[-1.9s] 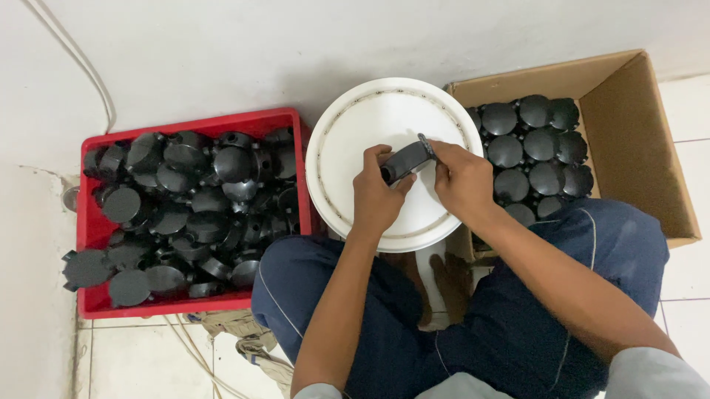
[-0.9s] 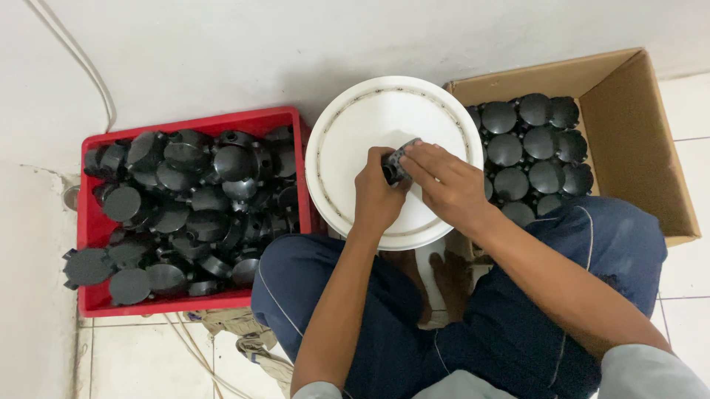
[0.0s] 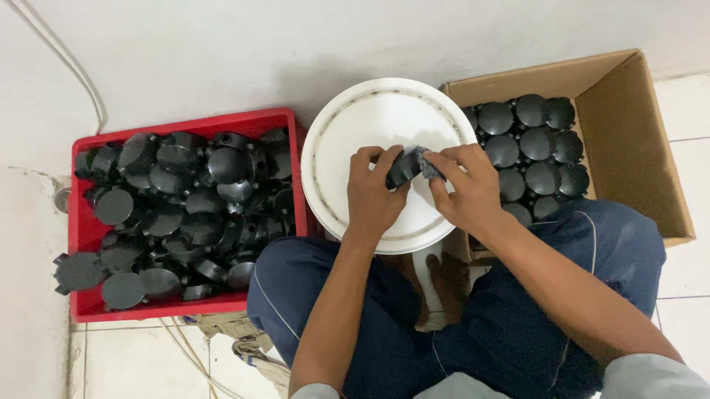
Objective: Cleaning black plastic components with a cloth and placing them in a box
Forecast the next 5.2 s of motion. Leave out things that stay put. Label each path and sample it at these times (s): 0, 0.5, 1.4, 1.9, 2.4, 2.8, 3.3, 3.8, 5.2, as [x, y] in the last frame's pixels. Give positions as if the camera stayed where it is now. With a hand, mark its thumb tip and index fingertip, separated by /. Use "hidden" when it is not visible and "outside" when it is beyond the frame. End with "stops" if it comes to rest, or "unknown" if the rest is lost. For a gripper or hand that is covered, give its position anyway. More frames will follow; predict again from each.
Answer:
small blue patterned cloth: [427, 165] [438, 171] [456, 153] [410, 176] [417, 168] [413, 159] [438, 168] [424, 171] [426, 161]
left hand: [404, 176]/[400, 147] [402, 183]/[407, 157] [408, 178]/[399, 155] [406, 180]/[400, 154] [408, 179]/[400, 155] [412, 174]/[399, 153] [404, 171]/[385, 147] [401, 174]/[400, 149] [409, 184]/[409, 153]
right hand: [438, 169]/[424, 156] [443, 179]/[432, 173] [470, 158]/[456, 144] [422, 176]/[405, 168] [434, 181]/[416, 168] [431, 166]/[416, 154] [444, 177]/[435, 161] [437, 173]/[420, 165] [426, 160]/[439, 160]

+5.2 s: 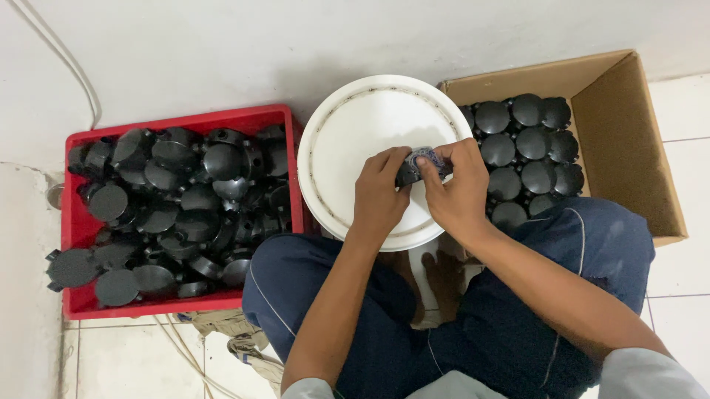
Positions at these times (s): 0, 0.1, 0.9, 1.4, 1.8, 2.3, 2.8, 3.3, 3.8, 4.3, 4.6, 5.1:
small blue patterned cloth: [424, 158] [427, 152] [423, 160] [424, 156] [428, 166] [428, 175] [456, 167] [434, 189] [453, 161] [416, 150] [407, 171] [407, 165]
left hand: [407, 182]/[407, 150] [408, 185]/[409, 154] [406, 175]/[403, 149] [408, 179]/[403, 154] [408, 177]/[396, 151] [414, 179]/[394, 151] [405, 176]/[396, 147] [405, 183]/[405, 151] [420, 177]/[385, 145] [414, 202]/[385, 132] [407, 190]/[375, 128] [412, 194]/[375, 131]
right hand: [424, 157]/[437, 157] [427, 150]/[439, 153] [417, 163]/[429, 161] [416, 154]/[433, 154] [418, 164]/[433, 167] [419, 175]/[432, 177] [448, 165]/[460, 158] [432, 186]/[419, 181] [457, 163]/[454, 148] [430, 153]/[419, 146] [411, 190]/[400, 187] [409, 185]/[399, 179]

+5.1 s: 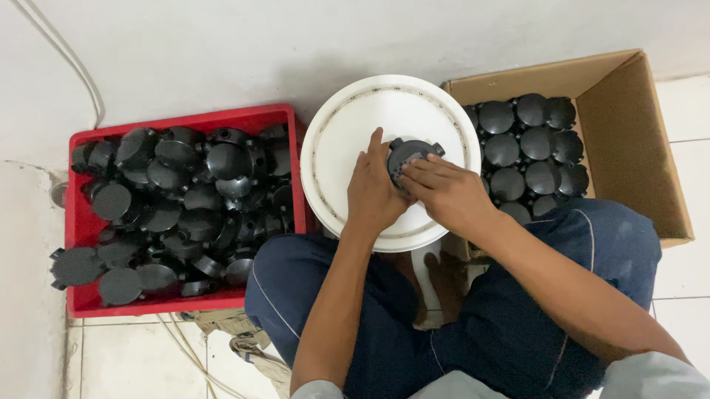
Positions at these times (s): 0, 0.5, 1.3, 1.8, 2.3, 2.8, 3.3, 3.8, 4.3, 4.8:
black round plastic junction box: [413, 163] [413, 163] [417, 165] [370, 141] [380, 133] [400, 150] [402, 154] [552, 142] [603, 129] [574, 114]
small blue patterned cloth: [410, 165] [407, 162] [424, 182] [416, 192] [417, 179] [423, 182] stops
left hand: [416, 195]/[379, 130] [415, 197]/[377, 131] [415, 199]/[394, 131] [392, 165]/[355, 126] [381, 141]/[368, 131] [381, 138]/[384, 144] [379, 140]/[390, 155] [530, 133]/[519, 143] [581, 142]/[563, 143] [572, 141]/[559, 140]
right hand: [413, 185]/[403, 179] [408, 181]/[399, 176] [434, 198]/[421, 195] [429, 194]/[412, 174] [417, 178]/[418, 147] [402, 188]/[425, 132] [410, 185]/[428, 134] [533, 188]/[586, 112] [602, 150]/[621, 103] [580, 126]/[562, 111]

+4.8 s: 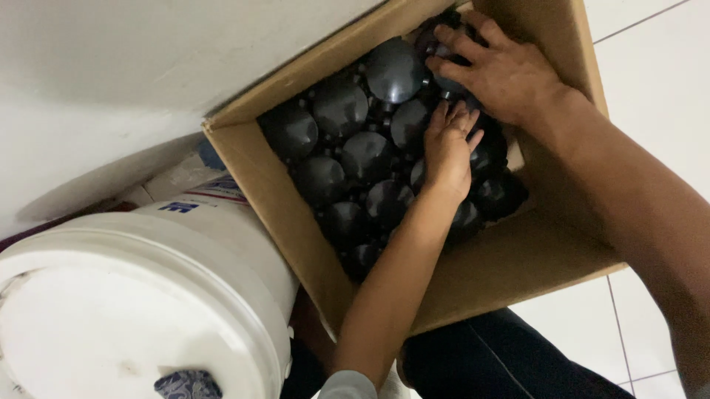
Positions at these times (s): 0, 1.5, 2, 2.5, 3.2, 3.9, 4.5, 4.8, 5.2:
black round plastic junction box: hidden hidden hidden hidden hidden hidden [55, 345] outside outside
left hand: [461, 112]/[449, 98] [424, 158]/[406, 114] outside outside outside/[40, 387] [67, 372]/[30, 367] [43, 377]/[36, 363] outside outside
right hand: [466, 88]/[433, 64] [481, 137]/[446, 46] outside outside [61, 359]/[63, 336] [47, 375]/[55, 324] [48, 335]/[67, 317] [6, 372]/outside outside

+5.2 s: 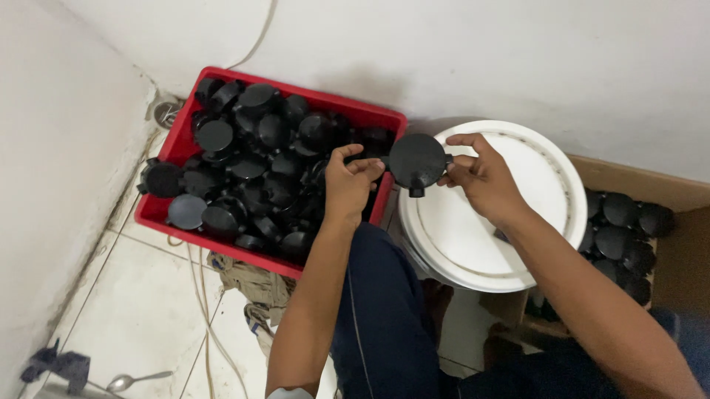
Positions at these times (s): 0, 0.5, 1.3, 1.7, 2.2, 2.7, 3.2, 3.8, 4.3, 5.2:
small blue patterned cloth: [501, 234] [501, 234] [515, 236] [553, 214] [535, 188] [524, 216] [532, 220] [537, 214] [515, 219] [515, 186]
black round plastic junction box: [417, 162] [500, 183] [509, 192] [507, 206] [511, 206] [509, 207] [510, 206] [508, 207] [509, 206] [502, 209]
left hand: [382, 166]/[363, 150] [466, 185]/[455, 172] [497, 224]/[495, 157] [489, 242]/[491, 171] [501, 244]/[492, 167] [495, 241]/[487, 166] [494, 240]/[484, 165] [492, 242]/[483, 167] [493, 241]/[480, 163] [489, 242]/[476, 164]
right hand: [451, 170]/[448, 143] [542, 198]/[533, 179] [522, 244]/[530, 233] [557, 222]/[555, 209] [546, 194]/[539, 181] [535, 235]/[519, 220] [536, 241]/[521, 226] [537, 232]/[529, 217] [512, 239]/[502, 231] [514, 205]/[500, 189]

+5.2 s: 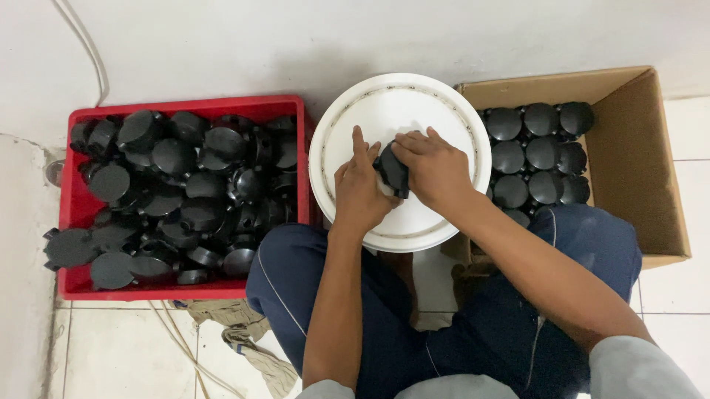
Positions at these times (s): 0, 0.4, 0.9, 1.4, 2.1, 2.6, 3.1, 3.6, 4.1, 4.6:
small blue patterned cloth: [408, 137] [419, 169] [405, 172] [400, 161] [443, 172] [436, 163] [442, 151] [443, 138] [452, 157] [427, 148]
black round plastic junction box: [397, 166] [404, 166] [404, 163] [403, 161] [414, 167] [414, 166] [413, 166] [411, 159] stops
left hand: [397, 203]/[357, 130] [398, 203]/[359, 131] [397, 202]/[358, 130] [399, 202]/[359, 131] [423, 188]/[399, 156] [426, 177]/[399, 156] [429, 178]/[402, 157] [419, 166]/[398, 156] [408, 179]/[392, 157] [410, 176]/[394, 150]
right hand: [410, 157]/[392, 146] [427, 191]/[409, 179] [410, 196]/[396, 191] [402, 188]/[387, 183] [436, 172]/[438, 155] [424, 158]/[438, 162] [431, 144]/[449, 150] [432, 130]/[445, 134] [438, 148]/[450, 151] [416, 142]/[434, 143]

